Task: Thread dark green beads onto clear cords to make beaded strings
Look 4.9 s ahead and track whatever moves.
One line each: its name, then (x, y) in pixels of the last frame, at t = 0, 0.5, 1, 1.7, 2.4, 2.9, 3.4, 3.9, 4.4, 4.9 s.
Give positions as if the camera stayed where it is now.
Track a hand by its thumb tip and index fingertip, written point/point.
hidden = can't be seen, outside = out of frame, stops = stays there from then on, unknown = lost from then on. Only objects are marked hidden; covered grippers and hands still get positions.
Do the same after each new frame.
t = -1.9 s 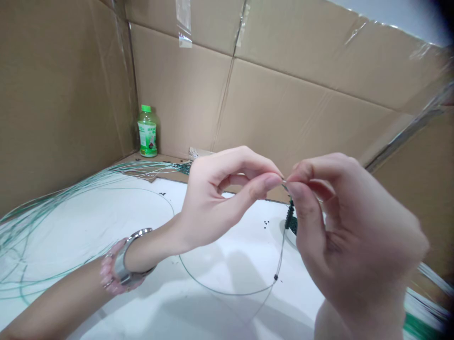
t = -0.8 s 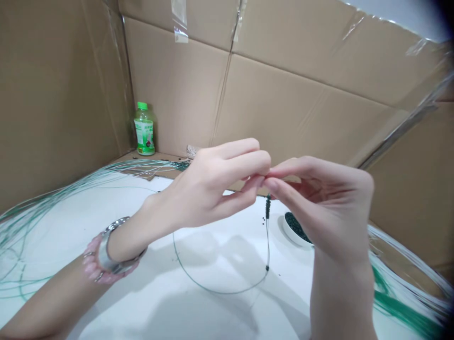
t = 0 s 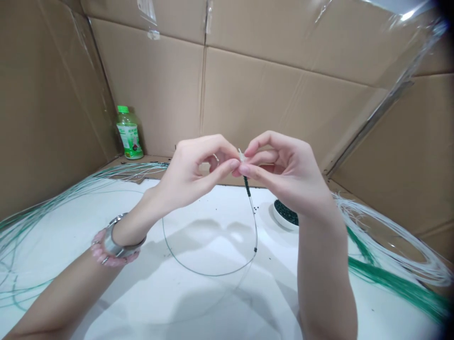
green and clear cord strung with dark green beads: (255, 250) (262, 256) (272, 245) (297, 267) (286, 279) (267, 249) (248, 251) (232, 246) (224, 237) (220, 234)
left hand: (241, 165)/(238, 167) (240, 164)/(239, 163) (261, 167)/(239, 176) (272, 189)/(265, 200) (252, 211)/(252, 211) (258, 205)/(258, 210) (209, 225)/(210, 227) (191, 237)/(195, 240) (188, 248)/(190, 252) (186, 248)/(189, 251)
right hand: (235, 171)/(246, 161) (238, 172)/(240, 172) (250, 160)/(252, 169) (284, 199)/(281, 202) (307, 281)/(304, 282) (297, 247)/(294, 257) (263, 245)/(269, 242) (199, 235)/(199, 239) (195, 251)/(192, 255) (191, 254)/(186, 257)

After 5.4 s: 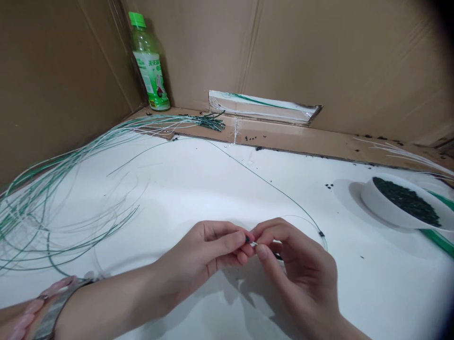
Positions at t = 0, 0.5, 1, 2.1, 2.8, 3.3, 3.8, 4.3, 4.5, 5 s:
green and clear cord strung with dark green beads: (321, 234) (322, 235) (352, 246) (336, 227) (363, 236) (319, 203) (329, 226) (328, 227) (333, 232) (333, 231)
dark green bead: hidden hidden hidden hidden hidden (283, 228) (277, 244) (281, 259) stops
left hand: (249, 233)/(254, 248) (248, 231)/(250, 252) (227, 145)/(224, 147) (401, 204)/(396, 203) outside/(425, 159) (295, 235)/(283, 229) (283, 247)/(278, 243) (284, 266)/(281, 255) stops
right hand: (260, 248)/(258, 256) (258, 248)/(256, 255) (276, 282)/(277, 293) (255, 284)/(252, 277) (279, 286)/(281, 289) (297, 233)/(298, 241) (289, 245)/(290, 262) (292, 259)/(296, 273) (291, 261)/(294, 275) (290, 263)/(293, 274)

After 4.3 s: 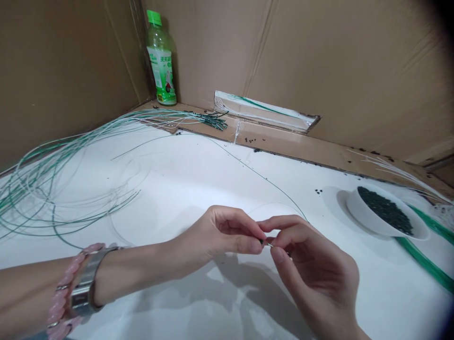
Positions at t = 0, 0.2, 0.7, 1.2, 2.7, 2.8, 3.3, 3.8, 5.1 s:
green and clear cord strung with dark green beads: (306, 219) (309, 224) (309, 223) (310, 222) (305, 218) (305, 218) (307, 222) (310, 220) (324, 233)
left hand: (265, 250)/(263, 240) (263, 251)/(262, 241) (265, 251)/(265, 241) (263, 249)/(265, 241) (258, 238)/(258, 242) (259, 239)/(259, 244) (258, 242)/(258, 248) (256, 240)/(258, 248) (291, 209)/(281, 215)
right hand: (272, 246)/(274, 255) (271, 247)/(272, 257) (270, 249)/(271, 257) (267, 250)/(270, 257) (270, 242)/(268, 251) (269, 245)/(267, 252) (270, 252)/(269, 259) (269, 251)/(263, 256) (292, 218)/(289, 223)

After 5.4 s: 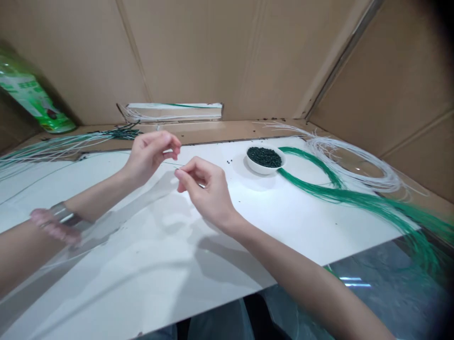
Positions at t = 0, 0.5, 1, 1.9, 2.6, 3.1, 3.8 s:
green and clear cord strung with dark green beads: (202, 184) (235, 186) (231, 186) (184, 180) (186, 186) stops
dark green bead: hidden (229, 161) (214, 170) (158, 203) (157, 206) stops
left hand: (175, 137)/(179, 149) (230, 161)/(231, 162) (218, 156)/(217, 158) (159, 206)/(159, 206) stops
right hand: (178, 172)/(182, 183) (159, 183)/(173, 190) (165, 179)/(177, 178) (165, 204)/(159, 210) (164, 209)/(161, 218) stops

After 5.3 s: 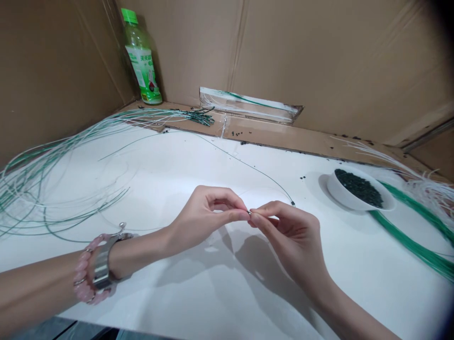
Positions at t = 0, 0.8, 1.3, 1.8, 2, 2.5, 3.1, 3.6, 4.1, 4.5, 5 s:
green and clear cord strung with dark green beads: (293, 203) (287, 193) (288, 194) (295, 199) (294, 198) (297, 200) (325, 207) (352, 218) (322, 230) (316, 197) (306, 203)
dark green bead: hidden hidden hidden hidden hidden hidden hidden hidden hidden (260, 196) (256, 208)
left hand: (252, 214)/(247, 219) (251, 215)/(247, 222) (252, 215)/(249, 222) (248, 220)/(247, 226) (247, 218)/(249, 223) (242, 209)/(242, 217) (257, 154)/(254, 166) (303, 179)/(302, 180) (299, 165)/(291, 169) (265, 191)/(253, 204) (260, 208)/(253, 216)
right hand: (252, 216)/(252, 224) (265, 221)/(259, 226) (264, 223)/(256, 231) (263, 224)/(250, 229) (261, 219)/(258, 226) (252, 218)/(247, 221) (265, 216)/(261, 220) (287, 217)/(290, 221) (297, 205)/(292, 208) (274, 209)/(270, 214) (263, 217)/(262, 227)

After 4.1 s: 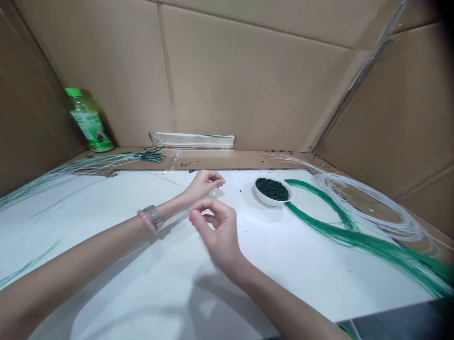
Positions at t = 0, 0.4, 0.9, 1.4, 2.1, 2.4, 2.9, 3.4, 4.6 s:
green and clear cord strung with dark green beads: (211, 227) (208, 205) (201, 211) stops
dark green bead: hidden (174, 214) (172, 224) (173, 228) (173, 231) (174, 230) (175, 229) (175, 226) (172, 230)
left hand: (225, 182)/(223, 186) (172, 209)/(175, 222) (171, 223)/(174, 231) (173, 224)/(173, 234) (175, 229)/(175, 232) (176, 230)/(176, 230) (174, 229)/(177, 229) (174, 225)/(173, 231) (171, 226)/(173, 235)
right hand: (190, 214)/(191, 217) (183, 221)/(181, 226) (177, 229)/(175, 238) (176, 232)/(174, 240) (176, 233)/(175, 241) (178, 233)/(175, 239) (178, 234)/(174, 239) (175, 230)/(177, 239) (172, 226)/(176, 240)

